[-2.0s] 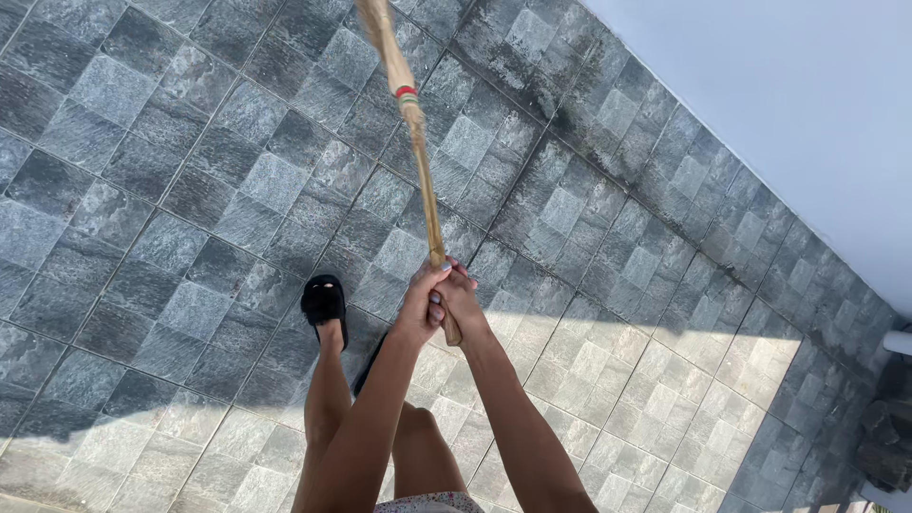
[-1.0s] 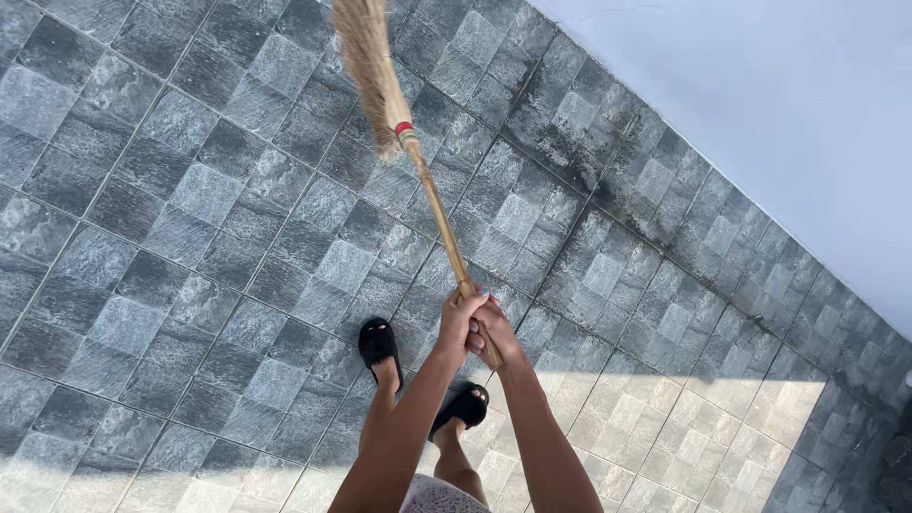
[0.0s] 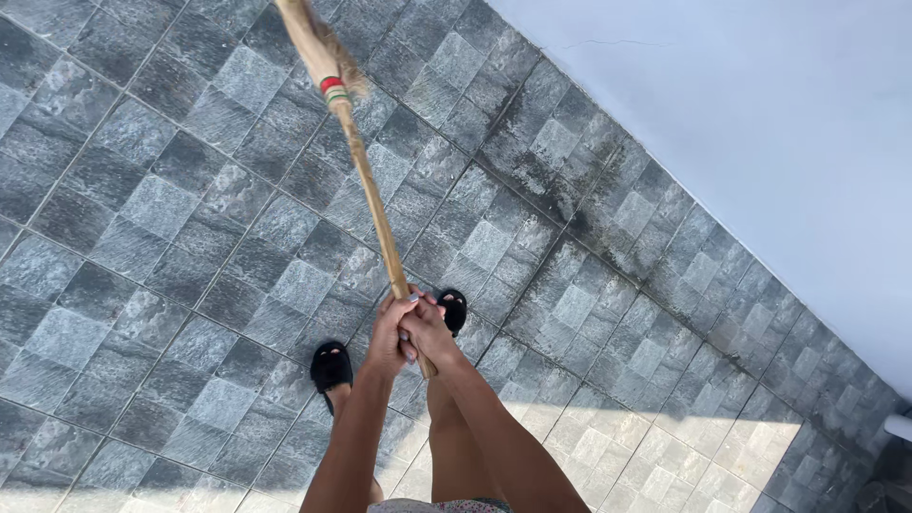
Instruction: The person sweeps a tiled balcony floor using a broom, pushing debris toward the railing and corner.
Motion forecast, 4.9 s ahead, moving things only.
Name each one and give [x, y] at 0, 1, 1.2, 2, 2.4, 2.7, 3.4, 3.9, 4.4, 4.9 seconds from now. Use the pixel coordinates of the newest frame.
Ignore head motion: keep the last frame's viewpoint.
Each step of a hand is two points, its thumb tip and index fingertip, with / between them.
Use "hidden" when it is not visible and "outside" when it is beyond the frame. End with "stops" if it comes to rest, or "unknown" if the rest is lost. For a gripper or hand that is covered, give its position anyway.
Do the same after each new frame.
straw broom with bamboo handle: [339, 105] [420, 92] [568, 109] outside [633, 137] [664, 176] outside outside outside outside
left hand: [413, 298]/[418, 294] [513, 229]/[512, 231] [559, 237]/[566, 248] [446, 128]/[449, 131] [610, 204]/[613, 218] [630, 191]/[627, 202] [594, 62]/[605, 77] outside outside outside
right hand: [397, 314]/[394, 317] [498, 249]/[495, 257] [534, 255]/[532, 262] [437, 154]/[432, 155] [591, 233]/[590, 239] [619, 204]/[613, 205] [586, 96]/[582, 103] [347, 14]/[351, 14] [392, 6]/[399, 9] [399, 18]/[403, 20]

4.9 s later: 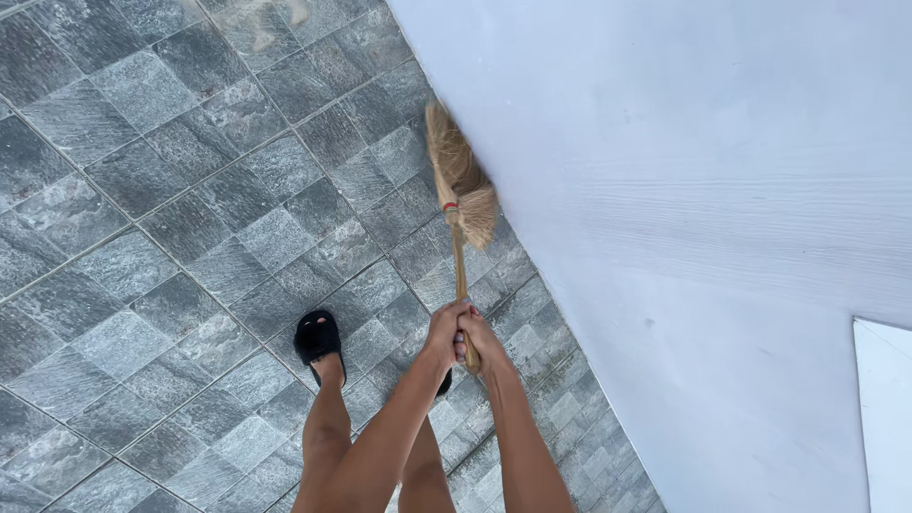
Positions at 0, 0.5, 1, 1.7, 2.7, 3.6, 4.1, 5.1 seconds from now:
straw broom with bamboo handle: [452, 215] [460, 186] [321, 80] [264, 130] outside outside outside outside
left hand: [466, 300]/[471, 313] [471, 304]/[477, 305] [396, 236]/[403, 223] [328, 205]/[343, 217] [411, 99]/[418, 85] [314, 55]/[337, 69] [314, 57]/[341, 63] outside
right hand: [455, 320]/[458, 325] [457, 333]/[460, 339] [399, 256]/[403, 263] [326, 234]/[338, 236] [419, 135]/[414, 127] [305, 72]/[312, 76] [295, 91]/[306, 102] [295, 9]/[298, 7]

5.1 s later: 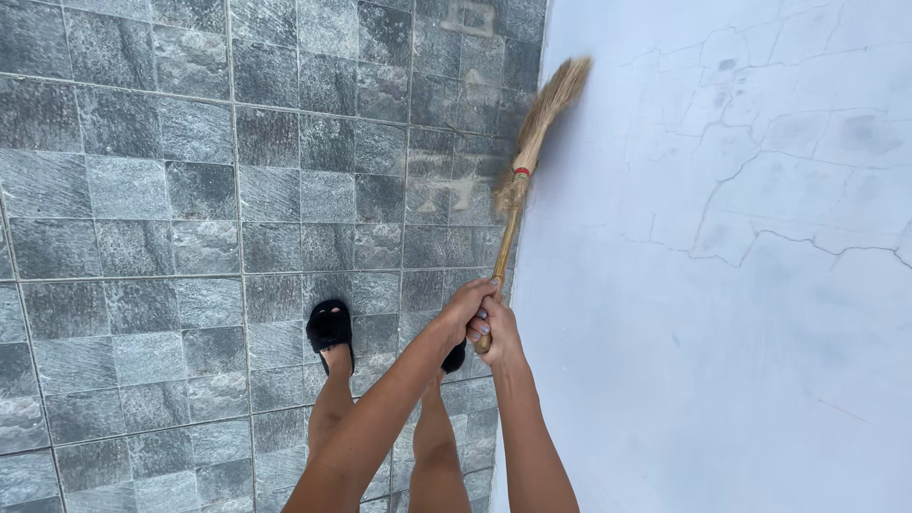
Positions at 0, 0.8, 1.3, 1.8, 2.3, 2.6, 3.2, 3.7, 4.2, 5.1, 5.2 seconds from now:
straw broom with bamboo handle: [520, 182] [555, 135] [594, 31] [555, 27] [495, 134] [477, 80] outside [348, 353] [262, 455] [306, 277] [240, 412]
left hand: [494, 285]/[501, 285] [548, 253]/[548, 246] [576, 201]/[569, 183] [588, 206]/[557, 180] [533, 223]/[518, 216] [525, 258]/[492, 232] outside [458, 378]/[428, 355] [417, 460]/[391, 428] [418, 380]/[426, 353] [388, 414]/[405, 376]
right hand: [483, 295]/[486, 295] [542, 263]/[541, 270] [566, 219]/[564, 221] [571, 219]/[568, 222] [503, 234]/[510, 241] [507, 265]/[499, 264] outside [417, 337]/[427, 346] [425, 441]/[432, 443] [457, 381]/[448, 373] [441, 446]/[433, 444]

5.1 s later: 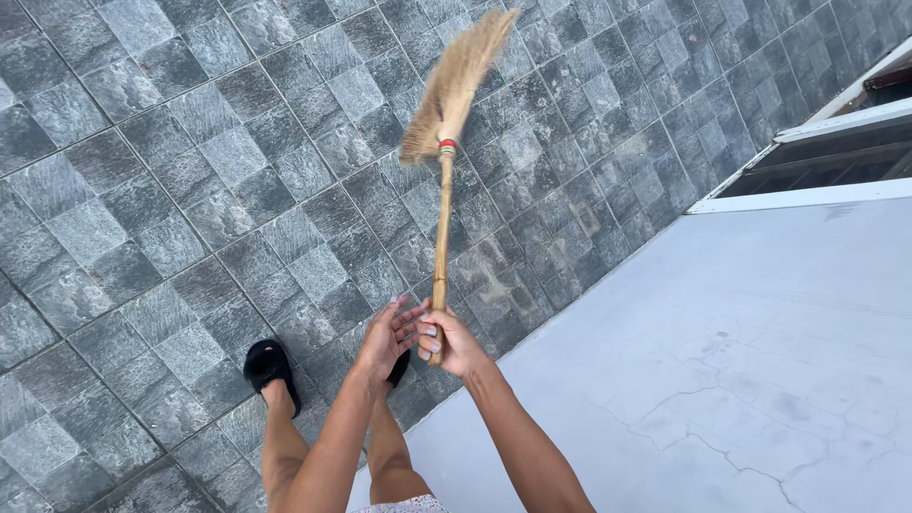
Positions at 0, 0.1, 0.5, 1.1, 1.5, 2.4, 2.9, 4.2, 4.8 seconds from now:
straw broom with bamboo handle: [447, 154] [342, 157] [172, 230] [364, 39] [22, 160] outside outside [93, 1] outside
left hand: [394, 300]/[409, 301] [351, 298]/[382, 297] [208, 298]/[239, 290] [179, 207]/[221, 205] [169, 187]/[149, 204] [238, 83]/[226, 74] [50, 126]/[49, 141] [191, 52]/[181, 68] outside
right hand: [426, 317]/[425, 307] [377, 333]/[373, 326] [260, 292]/[267, 292] [288, 192]/[291, 187] [182, 222]/[186, 229] [224, 106]/[217, 108] [88, 174]/[85, 179] [200, 83]/[204, 86] outside

